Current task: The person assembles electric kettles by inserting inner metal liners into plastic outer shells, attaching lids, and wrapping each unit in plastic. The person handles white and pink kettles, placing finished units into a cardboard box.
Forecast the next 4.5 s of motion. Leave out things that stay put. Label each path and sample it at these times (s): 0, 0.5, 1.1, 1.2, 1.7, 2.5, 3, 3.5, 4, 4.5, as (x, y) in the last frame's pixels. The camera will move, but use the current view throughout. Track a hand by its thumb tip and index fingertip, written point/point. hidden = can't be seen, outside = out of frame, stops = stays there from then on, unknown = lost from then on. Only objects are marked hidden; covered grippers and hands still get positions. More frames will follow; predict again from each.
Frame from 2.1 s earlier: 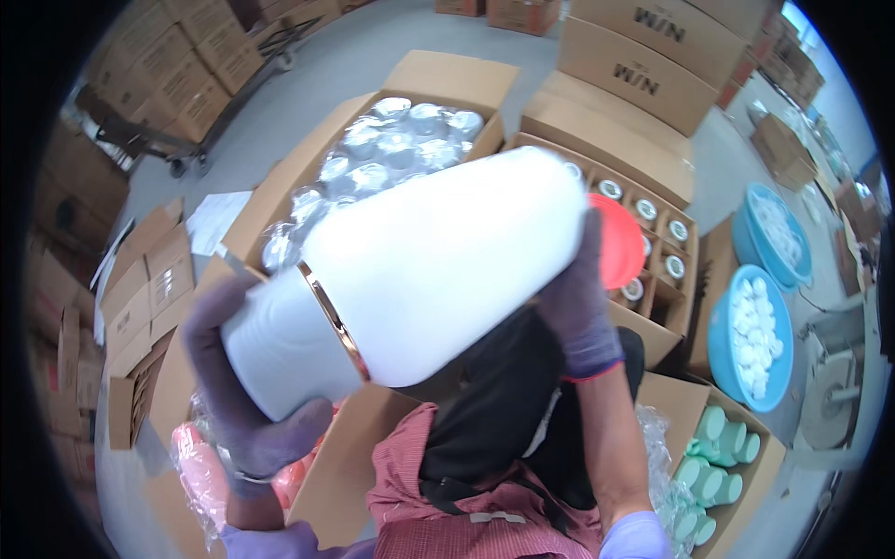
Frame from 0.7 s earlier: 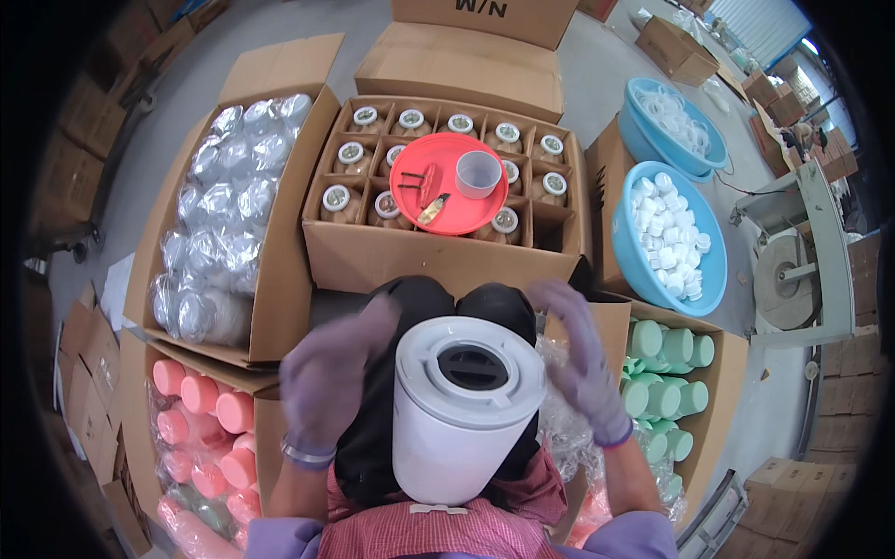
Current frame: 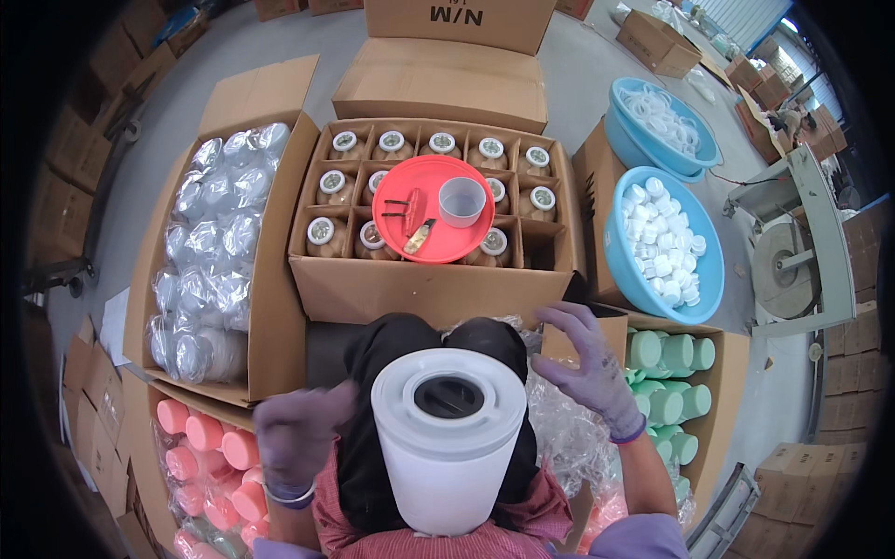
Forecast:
white kettle shell: (447, 472) (447, 472) (447, 472) (447, 472) (447, 472) (447, 472) (442, 480) (446, 498) (473, 497) (480, 480)
white kettle base with black center: (449, 398) (403, 243) (412, 222) (412, 222) (412, 222) (396, 217) (441, 406) (440, 440) (522, 519) (516, 466)
shiny silver liner: (540, 204) (536, 205) (557, 183) (532, 215) (453, 378) (438, 433) hidden hidden hidden hidden
left hand: (304, 448)/(356, 399) (392, 218)/(377, 202) (466, 191)/(489, 206) (464, 177)/(507, 192) (446, 402)/(468, 312) (358, 263)/(344, 227) (411, 446)/(440, 393) (392, 400)/(424, 360) (437, 455)/(465, 437) (526, 558)/(544, 537)
right hand: (530, 366)/(542, 309) (528, 212)/(539, 190) (552, 215)/(572, 163) (543, 264)/(563, 201) (552, 335)/(532, 298) (397, 234)/(400, 193) (519, 323)/(491, 314) (492, 483)/(452, 432) (506, 545)/(483, 493) (496, 467)/(470, 417)

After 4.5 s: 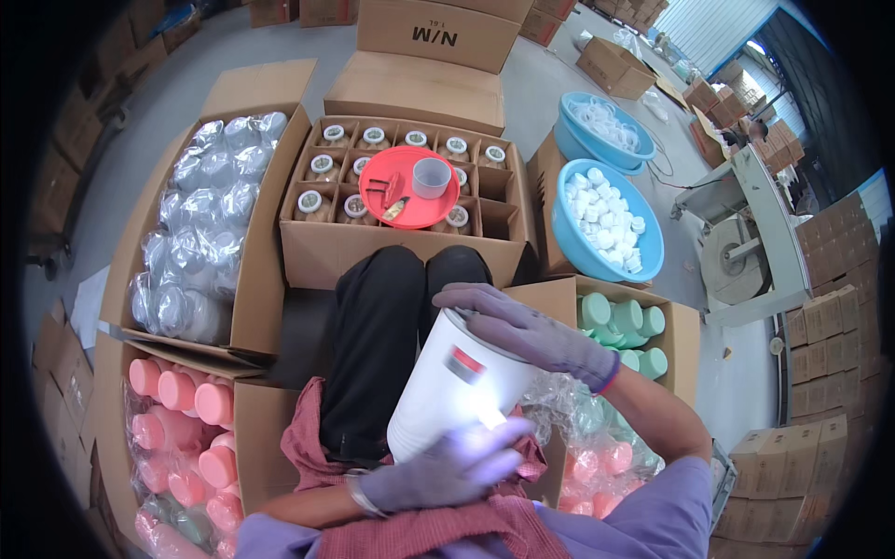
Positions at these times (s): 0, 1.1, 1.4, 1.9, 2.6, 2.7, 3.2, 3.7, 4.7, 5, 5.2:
white kettle shell: (454, 391) (412, 426) (424, 442) (411, 416) (415, 410) (415, 410) (423, 443) (431, 412) (322, 239) (334, 249) (345, 238)
white kettle base with black center: (489, 333) (452, 404) (469, 418) (437, 366) (433, 355) (437, 357) (464, 430) (445, 370) hidden hidden hidden
red-handled pronged tool: (389, 189) (389, 189) (389, 189) (389, 189) (456, 197) (488, 295) (473, 280) (460, 267) (397, 197) stops
white stopper: hidden hidden hidden hidden hidden hidden hidden hidden (547, 210) (477, 227) hidden
left hand: (511, 463)/(525, 438) (387, 357)/(411, 348) (406, 375)/(425, 374) (368, 350)/(387, 355) (362, 344)/(385, 350) (367, 343)/(388, 349) (432, 363)/(451, 371) (397, 431)/(369, 369) (290, 285)/(292, 293) (307, 305)/(309, 324) (317, 302)/(329, 302)
right hand: (472, 335)/(446, 304) (479, 397)/(460, 383) (483, 427)/(473, 414) (401, 254)/(403, 244) (428, 214)/(436, 226) (467, 316)/(458, 300) (512, 418)/(505, 406) (427, 284)/(439, 284) (545, 216)/(559, 209) (483, 213)/(494, 222) (506, 237)/(493, 243)

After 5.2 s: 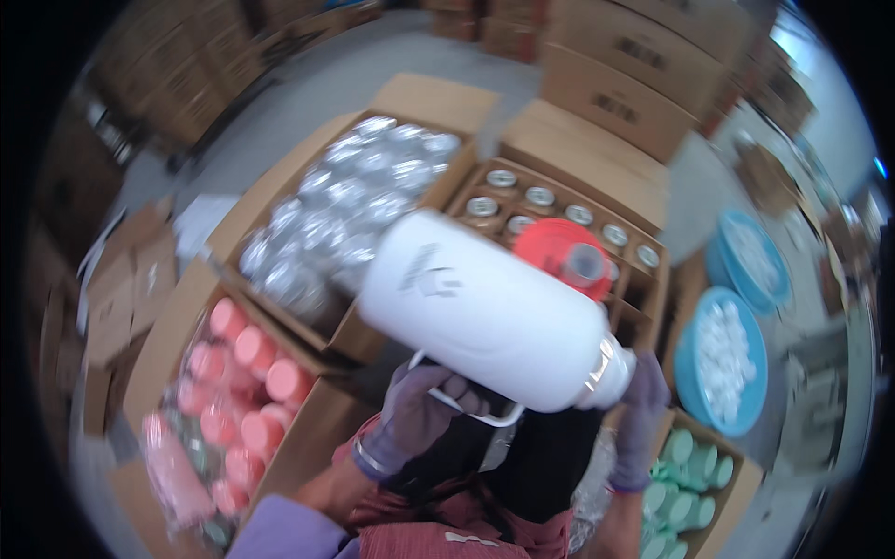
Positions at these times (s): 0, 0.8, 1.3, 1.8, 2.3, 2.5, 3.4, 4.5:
white kettle shell: (487, 313) (589, 297) (480, 229) (568, 248) (508, 430) (471, 472) (495, 465) (505, 475)
gray cup lid: (583, 264) (583, 282) (583, 300) (592, 308) (601, 316) (552, 403) stops
clear plastic bag: (296, 286) (296, 286) (296, 286) (296, 286) (296, 286) (296, 286) (554, 221) (531, 447)
left hand: (439, 368)/(450, 373) (494, 250)/(502, 223) (443, 259)/(439, 274) (507, 313)/(493, 215) (492, 428)/(526, 432) (420, 396)/(424, 384) (502, 318)/(505, 201) (454, 452)/(470, 420)
right hand: (634, 367)/(620, 367) (596, 290)/(610, 273) (572, 312)/(595, 276) (616, 299)/(603, 273) (637, 294)/(597, 278) (570, 412)/(546, 362) (612, 188)/(575, 184) (507, 555)/(503, 536)

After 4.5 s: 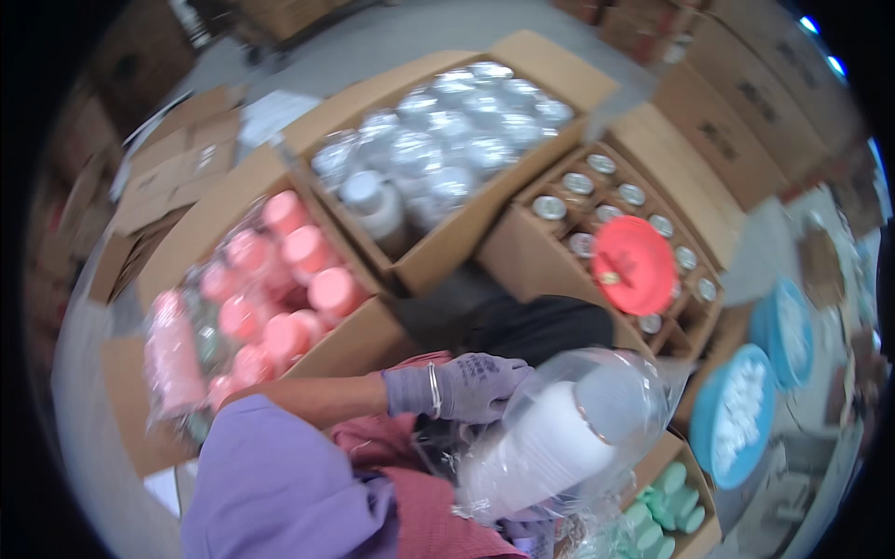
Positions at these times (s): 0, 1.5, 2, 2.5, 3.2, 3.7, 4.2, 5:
white kettle shell: (538, 450) (266, 303) (285, 306) stops
gray cup lid: (618, 400) (267, 286) stops
clear plastic bag: (566, 430) (263, 296) (275, 298) stops
pink kettle shell: (312, 326) (312, 326) (299, 297) (307, 327) (314, 255) (540, 437) (536, 445) (534, 446)
pink cup lid: (289, 332) (289, 332) (341, 293) (657, 272) (666, 276) stops
left hand: (503, 413)/(530, 385) (287, 323)/(287, 311) (316, 319)/(268, 256) (277, 309)/(272, 294) (296, 323)/(279, 236) (569, 342)/(586, 316) (579, 354)/(591, 335) (585, 382)/(616, 358)
right hand: (497, 529)/(501, 509) (420, 391)/(425, 376) (367, 374)/(384, 308) (647, 283)/(661, 278) (630, 257)/(626, 237) (615, 431)/(619, 403) (594, 467)/(642, 367) (607, 422)/(647, 354)

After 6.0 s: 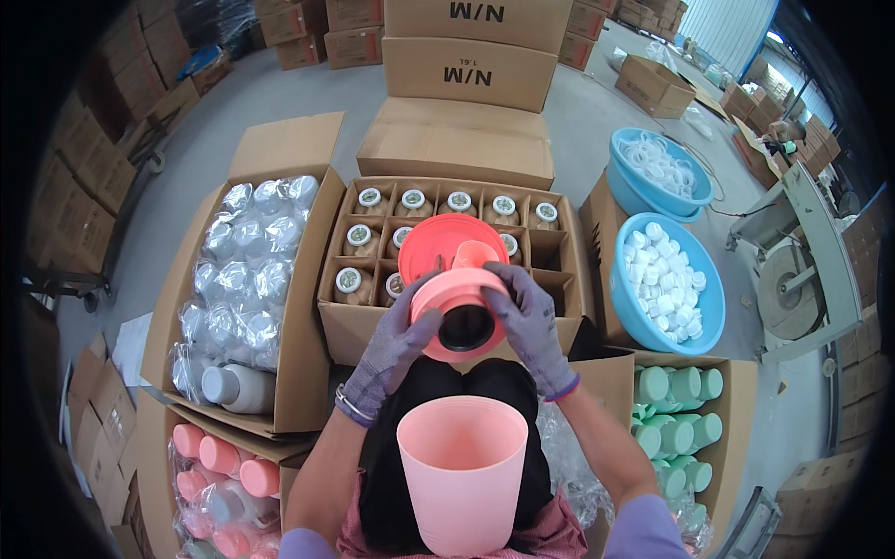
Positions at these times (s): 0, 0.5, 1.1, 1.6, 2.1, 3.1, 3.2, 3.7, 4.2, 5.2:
shiny silver liner: (505, 298) (505, 298) (507, 283) (486, 338) (466, 445) hidden hidden hidden hidden hidden
pink kettle shell: (463, 478) (463, 478) (463, 478) (463, 478) (463, 478) (469, 503) (471, 505) (533, 493) (528, 505) (522, 464)
pink kettle base with black center: (460, 314) (416, 263) (437, 267) (376, 292) (354, 373) (467, 446) (467, 444) (595, 458) (589, 487) (638, 454)
left hand: (434, 304)/(444, 293) (392, 272)/(396, 265) (418, 278)/(454, 270) (456, 328)/(451, 280) (340, 392)/(336, 357) (465, 475)/(464, 433) (461, 480)/(460, 437) (473, 472)/(474, 450) (471, 493)/(491, 488) (458, 460)/(473, 447)
right hand: (483, 300)/(492, 264) (512, 297)/(519, 280) (511, 284)/(517, 248) (519, 377)/(528, 304) (458, 464)/(470, 435) (463, 410)/(442, 393) (453, 416)/(429, 395) (580, 459)/(567, 406) (583, 519)/(564, 427) (605, 423)/(623, 360)

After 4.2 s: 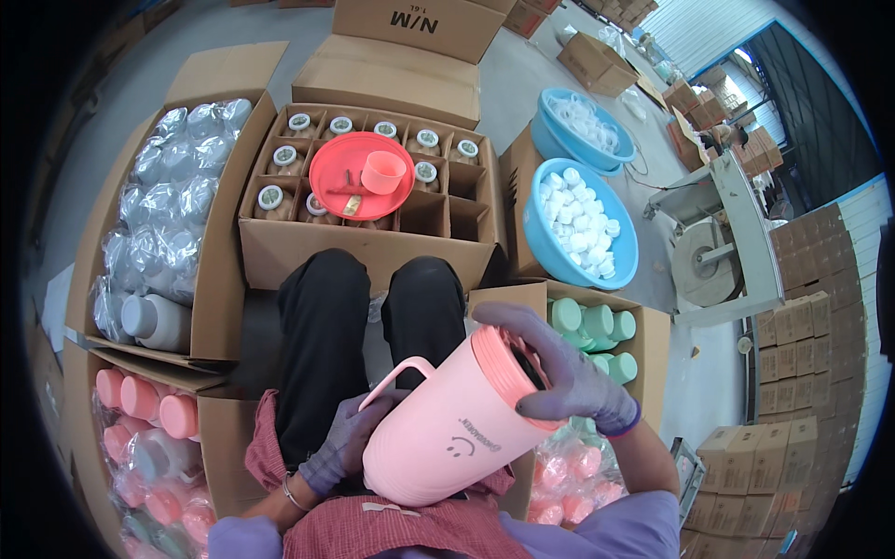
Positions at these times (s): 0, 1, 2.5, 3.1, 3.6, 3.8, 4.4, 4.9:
red-handled pronged tool: (347, 187) (347, 187) (347, 187) (360, 196) (356, 195) (360, 231) (349, 238) (351, 205)
pink kettle shell: (450, 426) (442, 373) (374, 284) (237, 337) (271, 322) (271, 326) (277, 325) (255, 321)
pink kettle base with black center: (517, 375) (563, 340) (497, 275) (227, 249) (301, 244) (307, 261) (321, 259) (280, 234)
left hand: (392, 403)/(412, 401) (380, 341)/(394, 333) (292, 264)/(305, 246) (186, 324)/(200, 312) (219, 267)/(240, 271) (231, 267)/(249, 264) (235, 260)/(248, 264) (213, 290)/(225, 268)
right hand: (515, 411)/(485, 311) (526, 308)/(541, 241) (488, 216)/(450, 188) (366, 209)/(360, 190) (333, 201)/(334, 191) (343, 227)/(336, 215) (326, 227)/(338, 212) (348, 197)/(356, 189)

